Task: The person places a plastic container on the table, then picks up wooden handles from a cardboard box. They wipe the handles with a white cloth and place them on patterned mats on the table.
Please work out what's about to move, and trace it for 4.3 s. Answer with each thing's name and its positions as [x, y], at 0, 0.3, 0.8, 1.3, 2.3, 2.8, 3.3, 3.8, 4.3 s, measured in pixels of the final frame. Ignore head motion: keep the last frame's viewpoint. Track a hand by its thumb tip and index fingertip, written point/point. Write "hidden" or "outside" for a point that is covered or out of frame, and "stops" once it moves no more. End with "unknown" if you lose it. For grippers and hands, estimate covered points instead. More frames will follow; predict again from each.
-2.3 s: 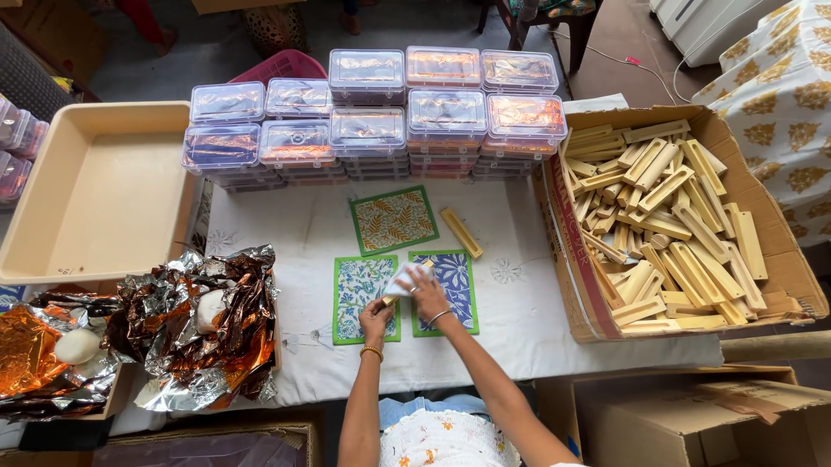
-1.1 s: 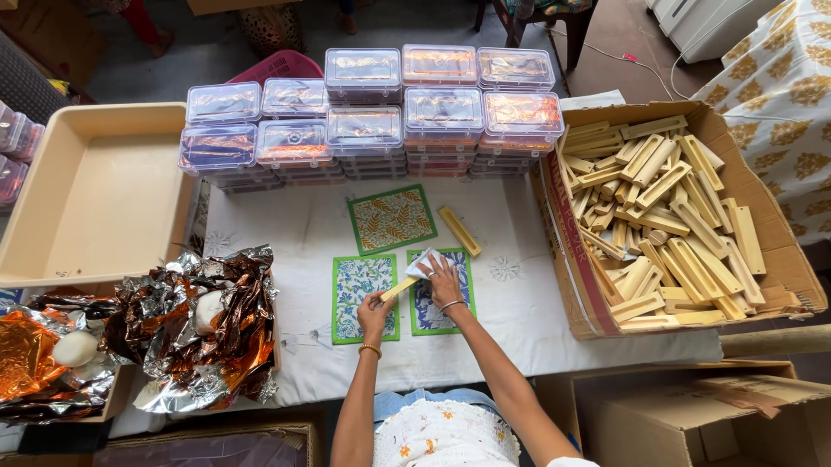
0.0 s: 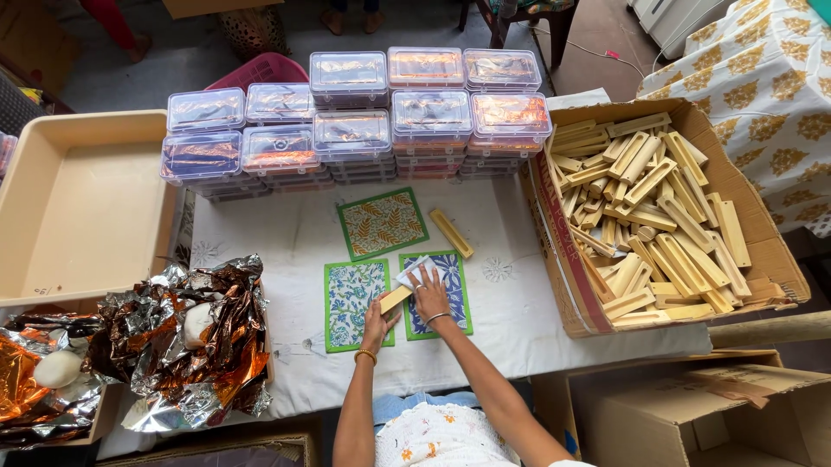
white wiping cloth: [415, 272] [390, 290] [418, 268] [376, 295] [383, 291] [412, 264] [381, 288] [383, 289] [407, 270]
left hand: [374, 296]/[389, 290] [370, 295]/[385, 291] [382, 299]/[387, 290] [369, 298]/[380, 291] [388, 303]/[384, 290] [393, 304]/[389, 293] [385, 305]/[383, 295] [387, 302]/[382, 293] [394, 302]/[389, 296]
right hand: [414, 291]/[406, 271] [383, 316]/[374, 294] [415, 286]/[410, 265] [386, 322]/[366, 304] [385, 310]/[371, 297] [418, 284]/[403, 265] [396, 311]/[371, 295] [394, 313]/[376, 289] [417, 290]/[400, 269]

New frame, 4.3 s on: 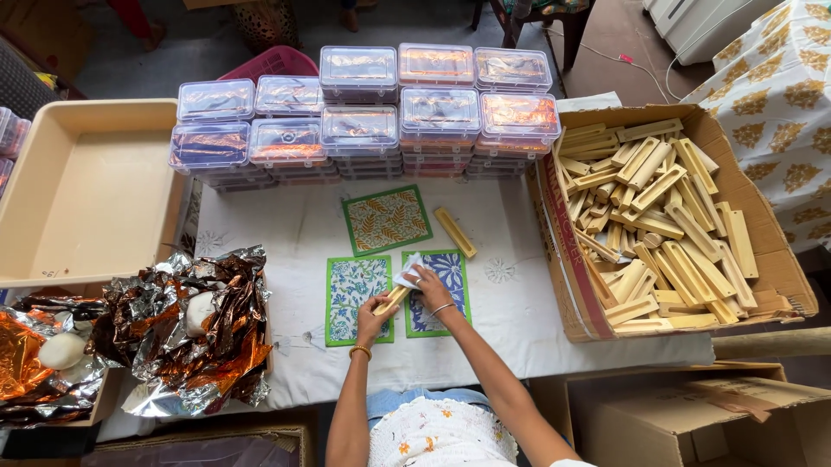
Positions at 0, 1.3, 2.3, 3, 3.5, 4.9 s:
white wiping cloth: [409, 271] [426, 280] [397, 297] [423, 290] [426, 279] [385, 295]
left hand: [395, 303]/[390, 297] [369, 297]/[382, 291] [369, 297]/[382, 291] [380, 299]/[386, 295] stops
right hand: [419, 292]/[402, 270] [416, 296]/[405, 285] [392, 307]/[385, 300] [406, 299]/[403, 293] [431, 291]/[421, 285] [395, 315]/[373, 292]

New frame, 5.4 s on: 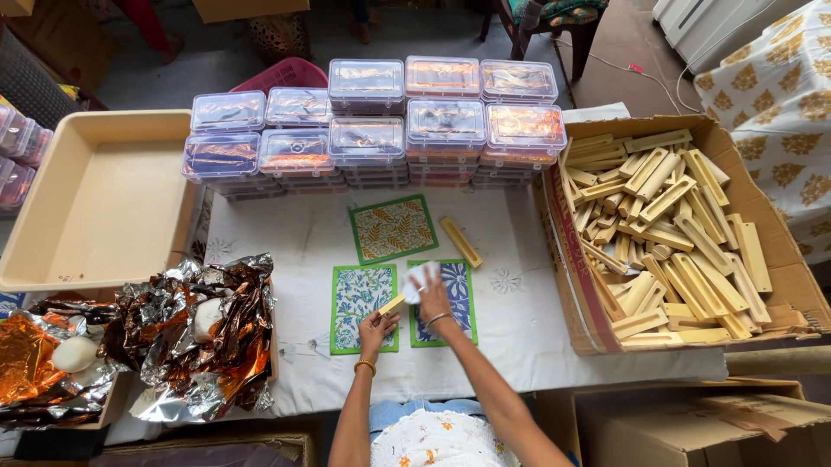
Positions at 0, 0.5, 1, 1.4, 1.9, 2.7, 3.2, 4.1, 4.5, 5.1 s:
white wiping cloth: [419, 282] [418, 282] [396, 302] [432, 280] [443, 273] [440, 266] [451, 267] [413, 286] [402, 302] [426, 285]
grooved wooden handle: [399, 301] [404, 303] [409, 297] [413, 306] [420, 300] [421, 296] [433, 287] [407, 282] [393, 293] [398, 297]
left hand: [387, 311]/[390, 305] [388, 310]/[395, 310] [382, 306]/[392, 312] [398, 310]/[403, 310] [401, 300]/[410, 304] [405, 298]/[412, 307] [418, 298]/[420, 303] [415, 308]/[422, 312] [388, 289]/[393, 286] [387, 295]/[380, 284]
right hand: [425, 299]/[407, 274] [426, 302]/[406, 278] [398, 327]/[387, 300] [426, 287]/[432, 270] [449, 274]/[445, 266] [445, 265]/[443, 257] [462, 266]/[449, 263] [409, 288]/[407, 280] [403, 309]/[405, 286] [427, 285]/[424, 284]

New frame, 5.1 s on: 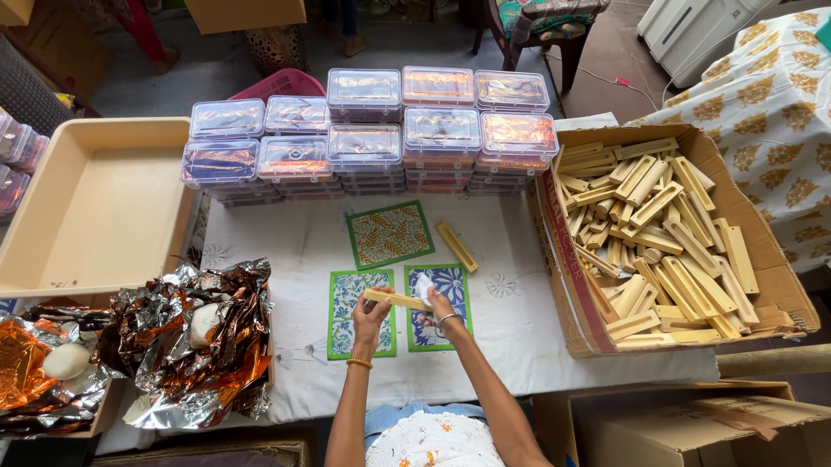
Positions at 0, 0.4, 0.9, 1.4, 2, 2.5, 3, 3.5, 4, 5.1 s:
white wiping cloth: [423, 288] [426, 274] [437, 276] [431, 272] [433, 275] [442, 277] [437, 282] [462, 249] [454, 256] [423, 281]
grooved wooden handle: [396, 300] [400, 294] [408, 301] [404, 297] [416, 311] [419, 304] [413, 306] [354, 287] [351, 280] [351, 280]
grooved wooden handle: [457, 246] [457, 246] [457, 246] [457, 246] [457, 246] [457, 246] [457, 246] [457, 246] [453, 248] [407, 303]
left hand: [385, 297]/[378, 287] [392, 294]/[395, 293] [411, 309]/[396, 301] [406, 308]/[390, 295] [414, 308]/[416, 332] [420, 313]/[406, 308] [415, 316]/[402, 307] [361, 307]/[344, 294] [377, 303]/[366, 288] [392, 313]/[392, 305]
right hand: [424, 288]/[422, 288] [429, 276]/[430, 266] [439, 277]/[439, 279] [432, 272]/[433, 266] [431, 279]/[433, 269] [442, 275]/[441, 282] [436, 281]/[439, 280] [460, 257]/[470, 249] [454, 268]/[464, 251] [442, 284]/[436, 277]

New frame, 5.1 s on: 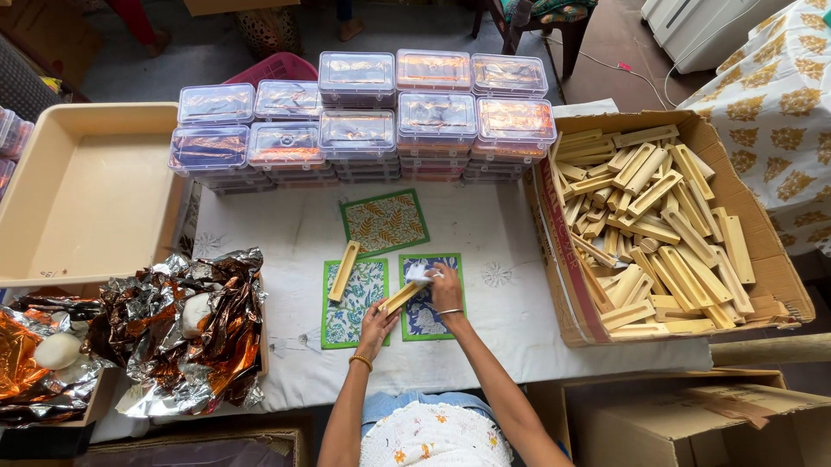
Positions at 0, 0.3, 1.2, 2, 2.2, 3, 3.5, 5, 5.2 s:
white wiping cloth: [418, 274] [385, 304] [393, 303] [393, 302] [427, 286] [431, 285] [409, 294] [437, 275] [410, 293]
grooved wooden handle: [401, 296] [407, 291] [409, 292] [411, 293] [410, 296] [416, 294] stops
right hand: [437, 277]/[431, 269] [395, 305]/[391, 301] [403, 299]/[398, 300] [405, 306]/[398, 301] [439, 288]/[429, 286] [442, 287]/[432, 282] [410, 303]/[403, 294] [430, 298]/[427, 269] [412, 312]/[403, 284]

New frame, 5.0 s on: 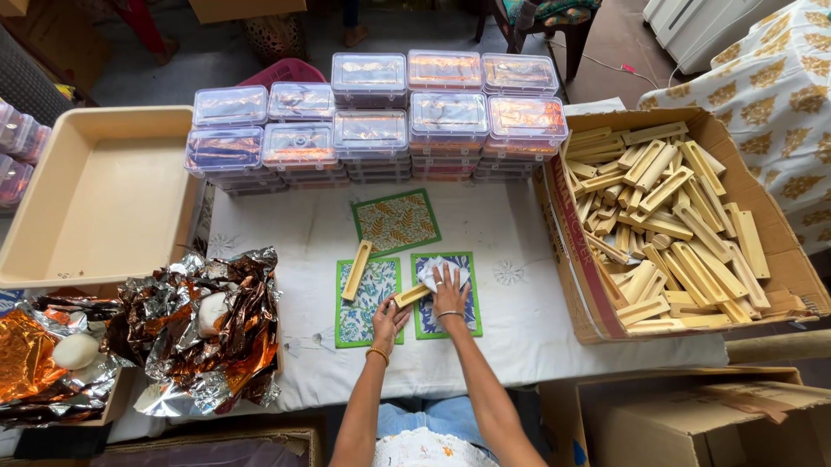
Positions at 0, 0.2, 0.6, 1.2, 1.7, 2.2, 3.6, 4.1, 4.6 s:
white wiping cloth: [440, 272] [413, 290] [443, 269] [407, 289] [441, 268] [398, 293] [397, 290] [440, 272] [427, 282]
grooved wooden handle: [419, 292] [424, 289] [420, 287] [430, 275] [426, 282] [415, 290] stops
left hand: [392, 300]/[397, 292] [387, 299]/[393, 293] [385, 295]/[395, 288] [384, 292]/[398, 291] [397, 290]/[403, 290] [375, 291]/[397, 290] [380, 287]/[402, 299] [410, 300]/[410, 295] [410, 302]/[407, 294]
right hand: [433, 294]/[431, 266] [415, 309]/[406, 281] [438, 289]/[434, 261] [415, 309]/[393, 289] [439, 284]/[435, 262] [400, 315]/[390, 287] [400, 308]/[391, 283] [441, 285]/[438, 266] [423, 301]/[411, 281]

